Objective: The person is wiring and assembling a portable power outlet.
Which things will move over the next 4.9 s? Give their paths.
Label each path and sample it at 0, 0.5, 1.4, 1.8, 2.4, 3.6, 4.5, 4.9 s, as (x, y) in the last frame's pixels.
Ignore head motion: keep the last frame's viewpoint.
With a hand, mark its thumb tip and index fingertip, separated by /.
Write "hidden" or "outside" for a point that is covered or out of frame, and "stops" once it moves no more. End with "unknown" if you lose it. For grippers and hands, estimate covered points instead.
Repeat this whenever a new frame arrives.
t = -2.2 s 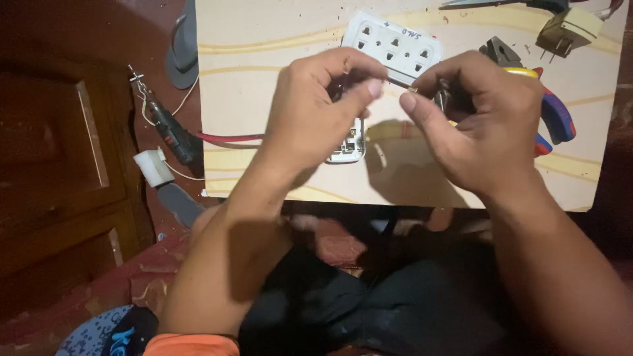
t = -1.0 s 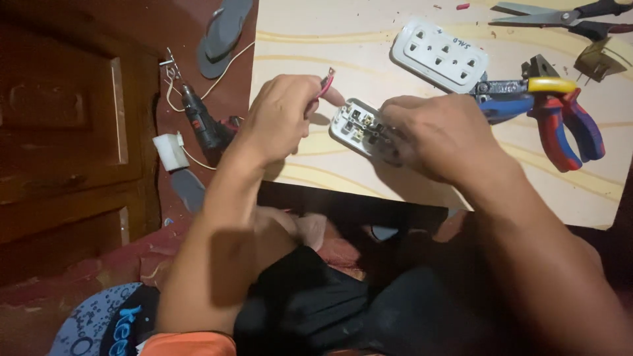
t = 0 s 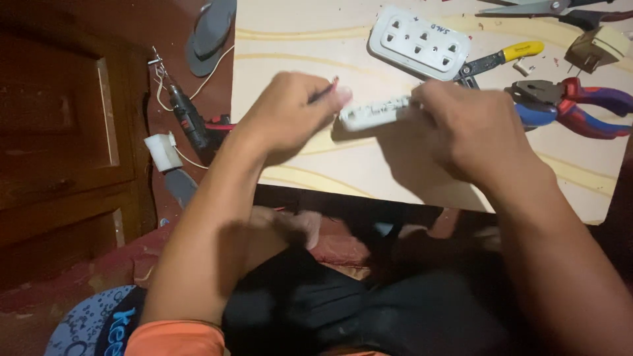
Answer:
white outlet base with metal terminals: (384, 112) (401, 83) (395, 139) (397, 130) stops
red two-core cable: (318, 95) (294, 62) (250, 134) (272, 154) (261, 147) (263, 166) (279, 169) (279, 169)
blue-handled screwdriver: (529, 115) (531, 123) (535, 136) (504, 141) (453, 149) (481, 126) (430, 136) (425, 133)
left hand: (347, 97)/(325, 122) (291, 22)/(325, 62) (348, 121)/(348, 112) (378, 157)/(373, 137) (372, 166)/(373, 152) (373, 148)/(372, 149) (384, 144)/(388, 141) (386, 145)/(388, 140)
right hand: (417, 113)/(423, 103) (449, 44)/(453, 46) (437, 128)/(436, 131) (390, 155)/(399, 140) (410, 144)/(418, 137) (439, 122)/(437, 108) (410, 144)/(405, 135) (408, 138)/(426, 112)

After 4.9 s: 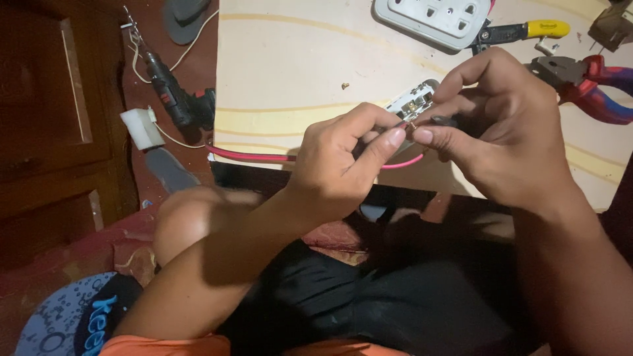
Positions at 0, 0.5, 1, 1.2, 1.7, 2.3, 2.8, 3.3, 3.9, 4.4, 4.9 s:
red two-core cable: (277, 158) (275, 159) (274, 160) (273, 154) (261, 155) (263, 155) (261, 151) (265, 148) (270, 148) stops
blue-handled screwdriver: (443, 121) (441, 122) (439, 123) (433, 121) (537, 126) (508, 116) (502, 143) (466, 148) (470, 141) (466, 142) (451, 143)
left hand: (399, 134)/(401, 127) (399, 136)/(402, 132) (398, 141)/(396, 127) (394, 139)/(389, 139) (370, 122)/(361, 136) (369, 130)/(369, 133) (373, 118)/(367, 122) (376, 116)/(370, 117) (377, 113)/(367, 116) stops
right hand: (423, 126)/(447, 96) (414, 134)/(416, 115) (414, 134)/(416, 121) (408, 136)/(408, 121) (568, 107)/(546, 97) (517, 148)/(519, 114) (540, 181)/(554, 145) (477, 178)/(489, 141) (473, 166)/(484, 135) (475, 165)/(477, 139) (462, 173)/(458, 142)

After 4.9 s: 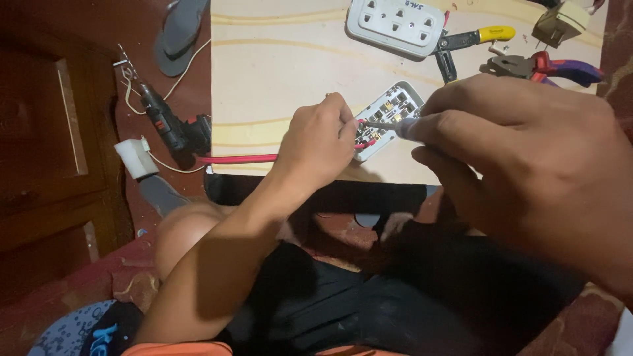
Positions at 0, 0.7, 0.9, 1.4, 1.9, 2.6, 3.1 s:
blue-handled screwdriver: (409, 129) (392, 125) (393, 126) (379, 120) (374, 116) (383, 117) (390, 117)
left hand: (352, 121)/(345, 122) (351, 123)/(344, 124) (352, 125)/(345, 125) (347, 122)/(355, 125) (343, 129)/(346, 125) (348, 125)/(353, 125) (373, 144)/(355, 122)
right hand: (422, 153)/(414, 127) (413, 155)/(409, 125) (411, 152)/(414, 123) (403, 144)/(430, 92) (404, 112)/(416, 71) (410, 126)/(437, 82) (419, 131)/(409, 77)

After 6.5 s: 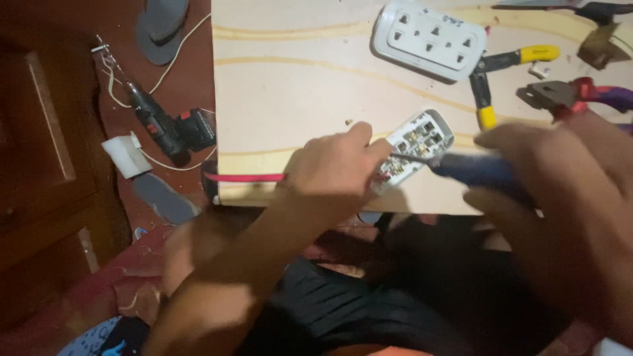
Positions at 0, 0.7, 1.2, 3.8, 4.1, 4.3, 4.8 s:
white outlet base with metal terminals: (412, 150) (400, 148) (399, 147) (403, 139) (399, 147) (400, 147) (395, 144)
blue-handled screwdriver: (463, 168) (430, 163) (428, 166) hidden (432, 177) (435, 171) (421, 174)
left hand: (379, 170)/(380, 152) (366, 146)/(368, 143) (369, 154)/(366, 151) (366, 167)/(360, 159) (369, 162)/(359, 158) (366, 168)/(361, 156) (362, 158)/(362, 156)
right hand: (476, 193)/(496, 135) (449, 196)/(475, 128) (448, 188)/(471, 127) unknown

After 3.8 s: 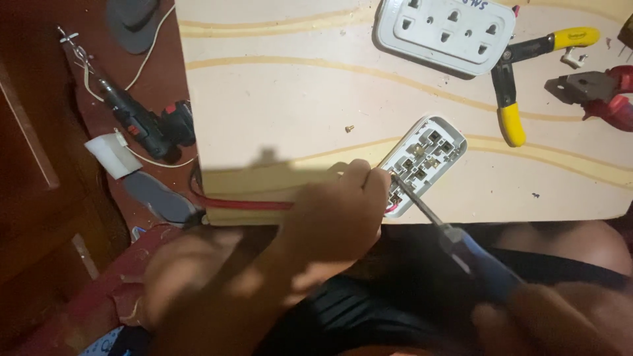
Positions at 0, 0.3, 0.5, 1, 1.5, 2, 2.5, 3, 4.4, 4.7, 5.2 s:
white outlet base with metal terminals: (421, 164) (419, 180) (420, 186) (416, 185) (428, 197) (420, 188) (422, 192) (420, 190) (425, 185) (430, 187) (430, 181)
blue-handled screwdriver: hidden (462, 230) (459, 207) (459, 257) (464, 239) (457, 262) (455, 251) (492, 341) (518, 313) (511, 287) (549, 234)
left hand: (379, 196)/(372, 187) (382, 192)/(371, 187) (379, 199)/(373, 186) (374, 187)/(374, 185) (386, 206)/(384, 187) (378, 203)/(377, 183) (375, 191)/(373, 182) (402, 228)/(384, 181) (411, 226)/(381, 182) (414, 225)/(382, 185) (407, 220)/(382, 174)

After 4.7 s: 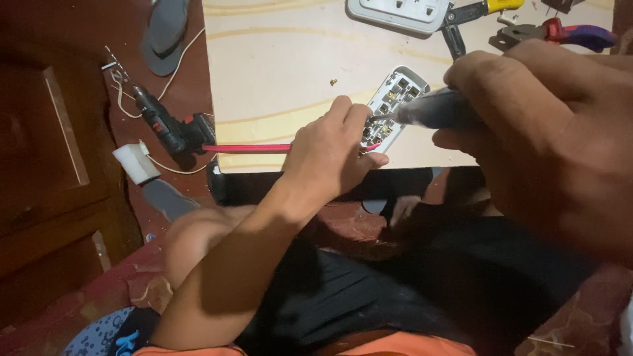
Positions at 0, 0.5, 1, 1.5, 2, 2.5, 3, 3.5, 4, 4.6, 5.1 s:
red two-core cable: (273, 148) (268, 147) (264, 143) (267, 136) (261, 134) (263, 124) (257, 126) (237, 133) (245, 150) (238, 134) (249, 134)
blue-handled screwdriver: (427, 111) (460, 86) (525, 11) (449, 19) stops
left hand: (391, 158)/(361, 125) (385, 156)/(361, 116) (374, 128)/(357, 102) (355, 112)/(352, 111) (351, 111)/(345, 111) (357, 109)/(351, 110) (352, 112)/(345, 110) (329, 119)/(324, 130) (339, 122)/(327, 130) (338, 119)/(330, 126) (341, 107)/(334, 110)
right hand: (452, 134)/(451, 79) (479, 128)/(481, 75) (557, 66)/(567, 39) (400, 120)/(411, 60) (385, 136)/(384, 78) (389, 132)/(400, 89) (394, 145)/(400, 96) (392, 147)/(385, 94) (382, 142)/(370, 100) (384, 137)/(358, 98) (386, 138)/(359, 99)

